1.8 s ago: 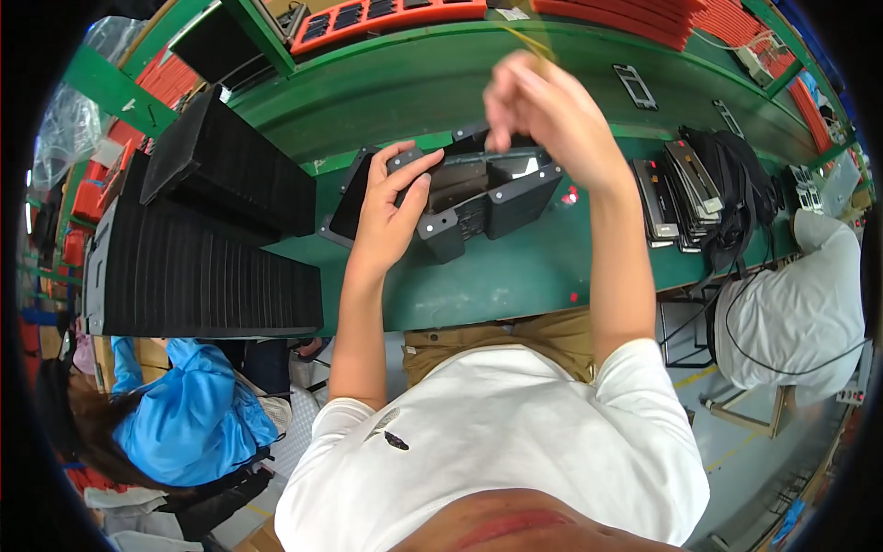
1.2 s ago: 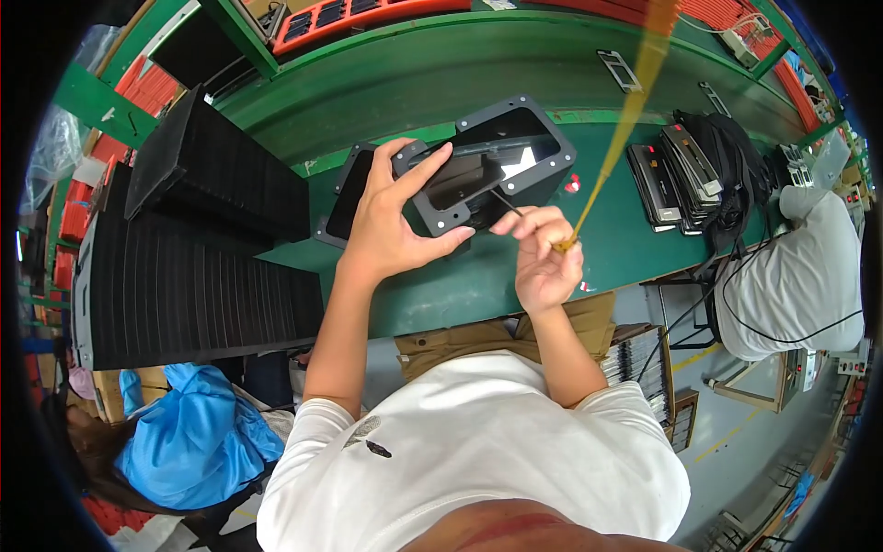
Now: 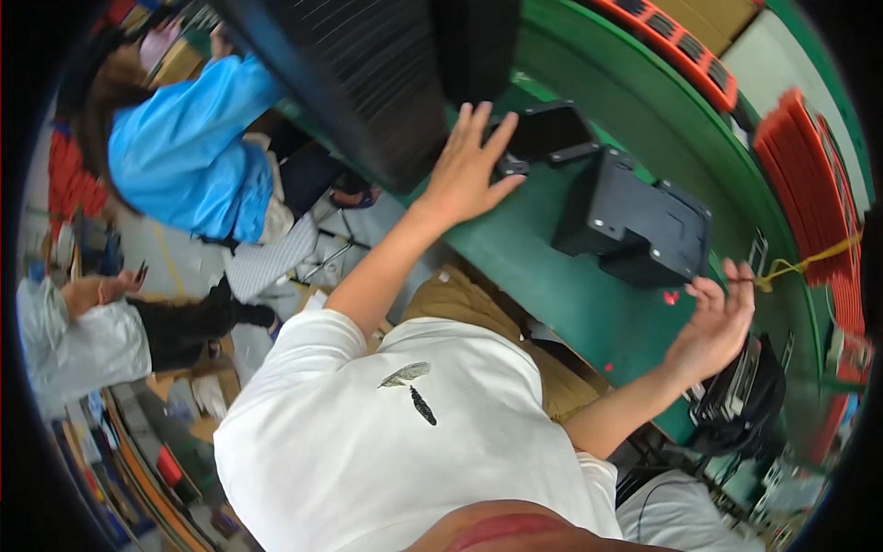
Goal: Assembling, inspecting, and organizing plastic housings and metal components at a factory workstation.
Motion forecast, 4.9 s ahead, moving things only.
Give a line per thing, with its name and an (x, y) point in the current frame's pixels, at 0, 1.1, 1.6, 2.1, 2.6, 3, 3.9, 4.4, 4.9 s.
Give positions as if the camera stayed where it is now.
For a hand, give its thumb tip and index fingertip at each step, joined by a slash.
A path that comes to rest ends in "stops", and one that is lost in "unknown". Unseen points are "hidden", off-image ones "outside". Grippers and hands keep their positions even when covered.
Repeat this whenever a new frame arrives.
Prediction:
black pick tool on yellow cord: (738, 280) hidden hidden (714, 296) stops
left hand: (505, 182)/(502, 131) (350, 333)/(352, 330) (334, 338)/(341, 331) (313, 361)/(326, 363) (308, 317)/(321, 319) (324, 345)/(334, 343) (387, 331)/(389, 327) (391, 296)/(394, 283) (496, 228)/(501, 222)
right hand: (744, 310)/(728, 273) (544, 303)/(533, 304) (580, 318)/(568, 311) (605, 420)/(602, 410) (631, 393)/(626, 381) (602, 396)/(596, 385) (573, 379)/(567, 373) (537, 420)/(540, 418) (726, 259)/(724, 261)

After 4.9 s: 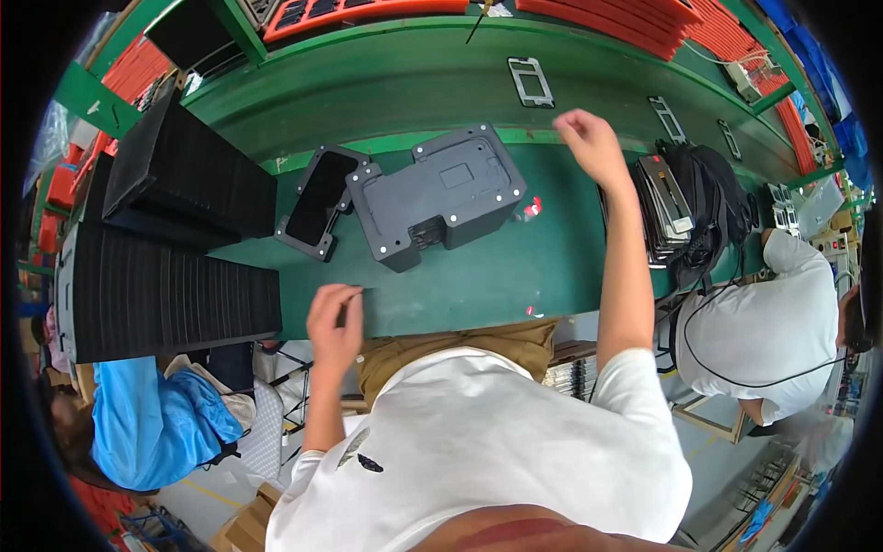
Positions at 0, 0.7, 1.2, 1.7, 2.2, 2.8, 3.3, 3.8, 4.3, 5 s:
silver metal phone frame: (531, 81) (505, 98) (499, 194) (405, 190) (403, 194) (448, 191) stops
phone screen panel with metal back: (617, 214) (617, 214) (617, 214) (617, 214) (617, 214) (611, 202) (609, 199) (613, 211) (460, 288) (411, 251)
left hand: (352, 300)/(351, 293) (357, 301)/(357, 306) (362, 302)/(361, 299) (365, 302)/(363, 295) (367, 300)/(368, 294) (415, 313)/(425, 300) (492, 319)/(504, 310) (472, 307)/(480, 265) (472, 341)/(451, 265) (347, 265)/(426, 228)
right hand: (558, 127)/(559, 129) (512, 82)/(519, 79) (537, 143)/(540, 147) (462, 169)/(478, 170) (463, 163)/(479, 164) (610, 229)/(622, 218) (619, 227)/(623, 219) (605, 250)/(612, 240) (474, 277)/(470, 266) (454, 278)/(435, 251)

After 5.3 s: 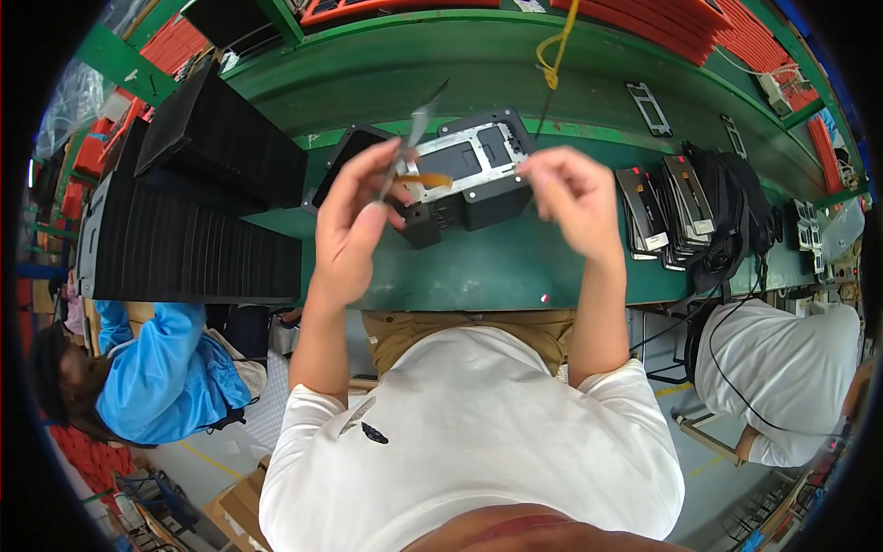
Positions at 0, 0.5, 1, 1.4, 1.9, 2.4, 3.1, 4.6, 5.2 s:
black pick tool on yellow cord: (545, 110) (545, 110) (545, 110) (545, 110) (545, 110) (503, 223) (456, 195) (556, 129) (556, 129)
gray plastic fixture tray: (462, 163) (462, 163) (462, 163) (462, 163) (462, 163) (450, 168) (455, 162) (361, 175) (356, 175)
silver metal phone frame: (648, 108) (648, 108) (648, 108) (648, 108) (648, 108) (648, 108) (648, 108) (560, 93) (699, 108)
phone screen panel with metal back: (408, 145) (473, 138) (474, 149) (470, 151) (465, 161) (453, 163) (454, 159) (362, 173) (358, 172)
left hand: (389, 200)/(401, 142) (471, 167)/(446, 100) (468, 184)/(448, 107) (463, 188)/(439, 111) (410, 193)/(403, 149) (414, 199)/(417, 156) (420, 204)/(421, 147) (364, 222)/(331, 178) (366, 224)/(328, 176)
right hand: (533, 178)/(517, 166) (550, 123)/(526, 115) (523, 144)/(515, 126) (518, 149)/(517, 126) (532, 119)/(530, 109) (492, 205)/(503, 235) (458, 184)/(456, 220) (572, 88)/(577, 82) (687, 114)/(678, 121)

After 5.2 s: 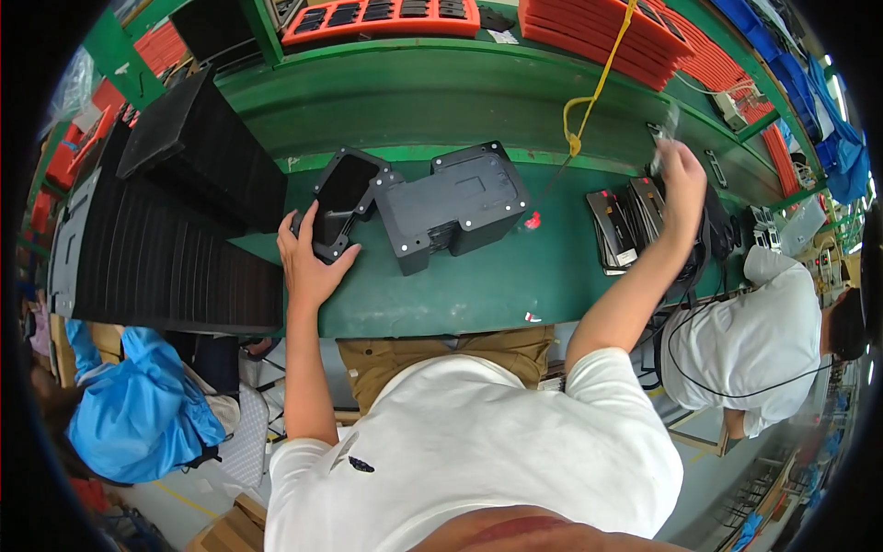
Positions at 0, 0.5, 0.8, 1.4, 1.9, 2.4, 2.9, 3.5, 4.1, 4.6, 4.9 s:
silver metal phone frame: (666, 135) (443, 190) (450, 194) (448, 190) (448, 190) (448, 190) (448, 190) (448, 190) (448, 190) hidden hidden
phone screen panel with metal back: (611, 228) (611, 228) (611, 228) (611, 224) (500, 296) (471, 303) (446, 290) (459, 242) (473, 165) (461, 182) (459, 182)
left hand: (349, 250)/(311, 201) (419, 266)/(373, 176) (438, 259)/(418, 193) (365, 328)/(358, 286) (494, 343)/(498, 271) (454, 328)/(469, 284) (442, 321)/(456, 279) (411, 261)/(466, 234) (465, 195)/(446, 132) (455, 214)/(440, 137) (454, 215)/(440, 137)
right hand: (656, 142)/(648, 147) (478, 182)/(488, 180) (479, 186)/(487, 184) (607, 257)/(613, 244) (504, 330)/(509, 301) (491, 301)/(488, 288) (551, 212)/(554, 214) (486, 305)/(467, 295) (524, 149)/(509, 135) (505, 173)/(495, 148) (504, 174)/(496, 151)

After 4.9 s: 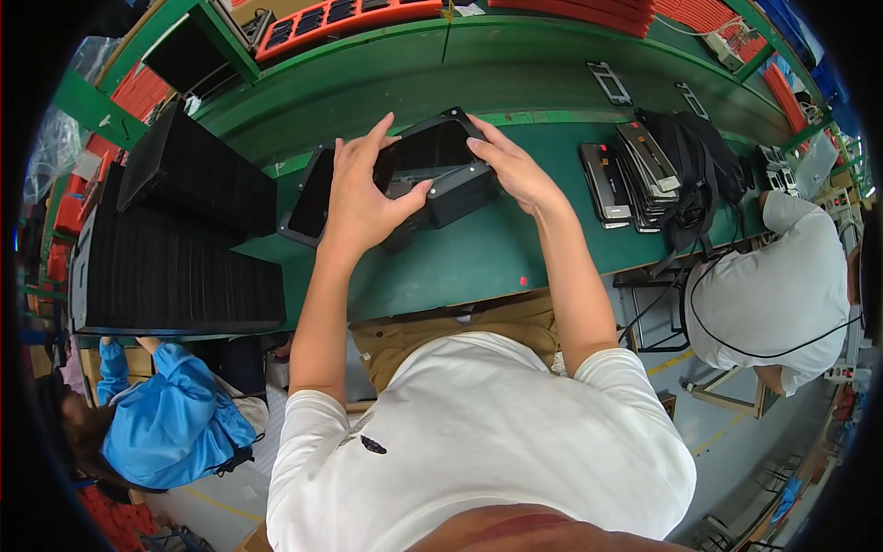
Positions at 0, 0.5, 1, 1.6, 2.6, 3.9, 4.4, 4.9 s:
black pick tool on yellow cord: (446, 41) (446, 41) (427, 223) (447, 175) hidden hidden (494, 118) (494, 118)
gray plastic fixture tray: (430, 166) (430, 166) (413, 172) (340, 162) (318, 193) stops
phone screen panel with metal back: (425, 156) (423, 165) (421, 167) (346, 155) (317, 190) stops
left hand: (423, 189)/(393, 117) (378, 200)/(367, 161) (387, 208)/(384, 163) (350, 197)/(328, 154) (401, 199)/(366, 139) (397, 204)/(347, 147) (405, 214)/(346, 154) (408, 214)/(351, 152)
right hand: (470, 140)/(463, 119) (505, 119)/(495, 102) (447, 227)/(480, 252) (490, 147)/(506, 214) (536, 215)/(541, 194) (520, 229)/(522, 216) stops

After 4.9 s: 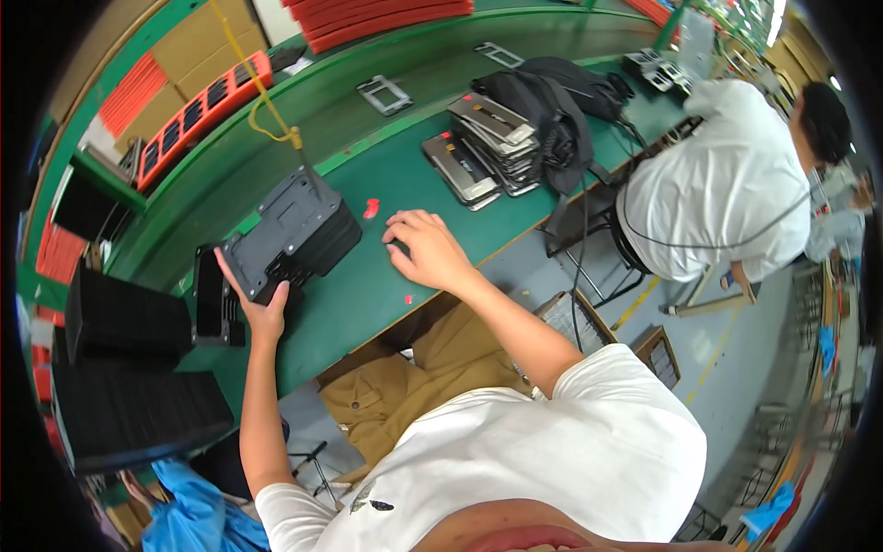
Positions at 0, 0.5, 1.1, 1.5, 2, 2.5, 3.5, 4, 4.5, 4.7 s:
silver metal phone frame: (384, 95) (384, 95) (384, 95) (347, 130) (340, 114) (269, 236) (271, 230) (278, 225) stops
phone screen panel with metal back: (459, 168) (459, 168) (459, 168) (459, 168) (459, 168) (459, 168) (459, 168) (442, 177) (351, 266) (345, 287)
left hand: (287, 283)/(221, 248) (286, 280)/(220, 249) (302, 291)/(223, 256) (303, 291)/(225, 256) (306, 287)/(229, 247) (291, 286)/(205, 232) (274, 302)/(235, 251) (348, 324)/(359, 304) (382, 298)/(345, 240) (384, 323)/(336, 265)
right hand: (395, 249)/(393, 239) (397, 242)/(396, 237) (391, 186)/(387, 181) (349, 117)/(353, 113) (356, 110)/(365, 105) (301, 213)/(311, 207) (339, 189)/(342, 172) (463, 198)/(457, 182) (357, 250)/(347, 240) (342, 259)/(336, 253)

